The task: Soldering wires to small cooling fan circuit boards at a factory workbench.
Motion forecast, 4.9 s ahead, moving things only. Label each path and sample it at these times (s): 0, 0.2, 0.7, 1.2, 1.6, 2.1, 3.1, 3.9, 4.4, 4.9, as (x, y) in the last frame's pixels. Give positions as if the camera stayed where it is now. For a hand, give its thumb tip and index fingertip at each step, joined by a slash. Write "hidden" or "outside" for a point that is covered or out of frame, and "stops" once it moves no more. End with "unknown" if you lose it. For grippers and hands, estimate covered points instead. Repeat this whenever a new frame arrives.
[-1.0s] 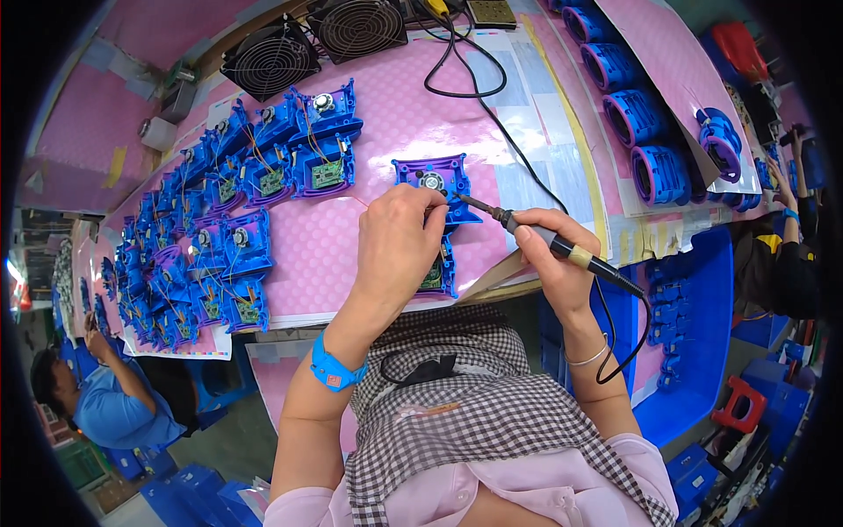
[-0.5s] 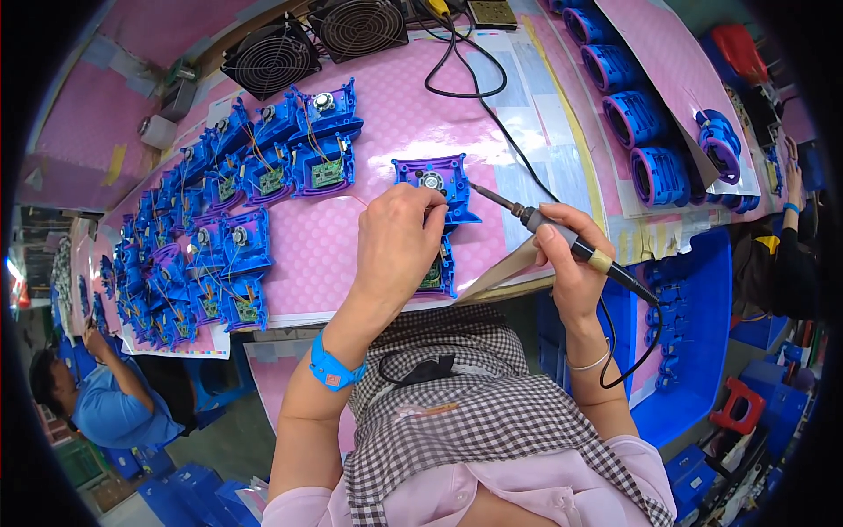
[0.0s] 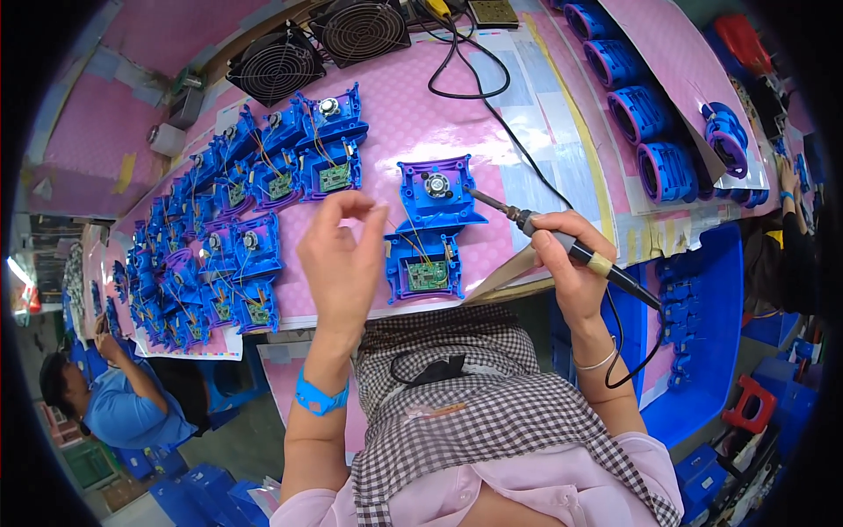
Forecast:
soldering iron: (564, 244) (550, 247) (545, 246) (578, 229) (632, 236) (604, 230) (545, 222) (506, 210) (567, 236) (538, 245)
thin solder wire: (369, 208) (400, 211) (419, 211) (420, 204) (410, 208) hidden hidden (390, 283) (399, 215) (391, 222)
blue plastic housing with speaker and circuit board: (431, 229) (431, 229) (431, 229) (431, 229) (431, 229) (423, 216) (252, 275) stops
blue plastic housing with speaker and circuit board: (724, 141) (724, 141) (724, 141) (724, 141) (724, 141) (714, 124) (467, 189) (437, 209) (424, 234) (424, 234)
left hand: (381, 209)/(369, 196) (413, 203)/(406, 194) (422, 213)/(422, 204) (424, 208)/(424, 199) (410, 212)/(406, 203) (458, 247)/(437, 242) (373, 277)/(362, 282) (406, 273)/(389, 289) (385, 223)/(388, 211) (402, 221)/(393, 224)
right hand: (538, 235)/(535, 220) (517, 236)/(512, 223) (509, 233)/(504, 220) (561, 225)/(557, 205) (602, 230)/(614, 210) (717, 145)/(720, 127) (513, 205)/(516, 193) (495, 202)/(483, 182) (578, 222)/(533, 212) (500, 238)/(510, 223)

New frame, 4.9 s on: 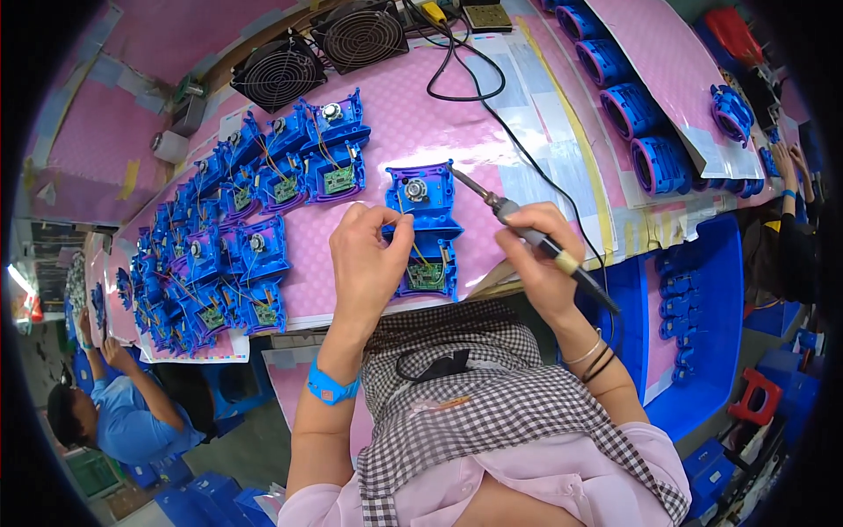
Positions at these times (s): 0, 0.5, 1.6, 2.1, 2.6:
soldering iron: (537, 238) (533, 238) (545, 260) (569, 250) (560, 249)
thin solder wire: (395, 221) (382, 232) (430, 208) (373, 203) (373, 204)
blue plastic housing with speaker and circuit board: (425, 231) (440, 228) (449, 224) stops
left hand: (407, 220)/(397, 223) (396, 226)/(387, 228) (424, 212)/(428, 205) (440, 216)/(440, 199) (452, 213)/(451, 195)
right hand: (501, 233)/(510, 218) (497, 235)/(507, 219) (517, 252)/(515, 232) (542, 245)/(540, 231) (535, 243)/(531, 231)

